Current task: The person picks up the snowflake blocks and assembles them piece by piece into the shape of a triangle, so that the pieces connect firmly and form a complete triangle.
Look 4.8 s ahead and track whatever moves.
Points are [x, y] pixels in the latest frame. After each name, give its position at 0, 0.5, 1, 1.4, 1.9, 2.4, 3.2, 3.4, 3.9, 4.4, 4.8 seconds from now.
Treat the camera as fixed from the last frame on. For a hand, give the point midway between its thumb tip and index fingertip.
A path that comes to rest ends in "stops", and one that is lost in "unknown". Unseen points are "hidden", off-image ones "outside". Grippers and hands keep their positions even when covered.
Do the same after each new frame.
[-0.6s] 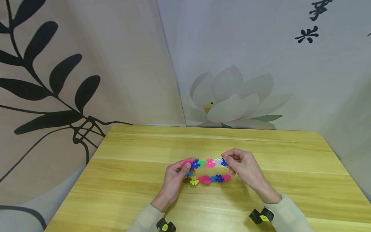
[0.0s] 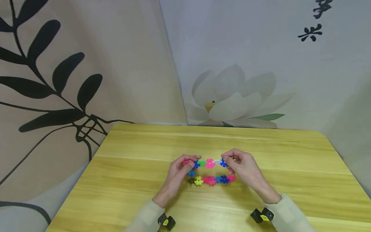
multicolored snowflake block assembly: [209, 173] [207, 173] [208, 172] [208, 171] [208, 172] [206, 171] [207, 171] [208, 172] [207, 175] [208, 180] [208, 181]
left hand: [193, 162] [207, 163] [207, 164] [205, 161] [204, 160] [200, 156] [196, 154] [195, 154] [194, 158] [198, 164] [201, 164]
right hand: [220, 158] [217, 160] [215, 160] [220, 153] [224, 175] [223, 175] [224, 158] [223, 158] [222, 157] stops

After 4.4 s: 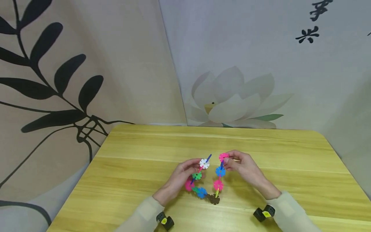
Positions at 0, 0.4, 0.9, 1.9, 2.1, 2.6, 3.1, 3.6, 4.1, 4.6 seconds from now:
left hand: [197, 164] [200, 164] [202, 163] [207, 167] [207, 168] [208, 168] [208, 167] [208, 167] [207, 167] [201, 165]

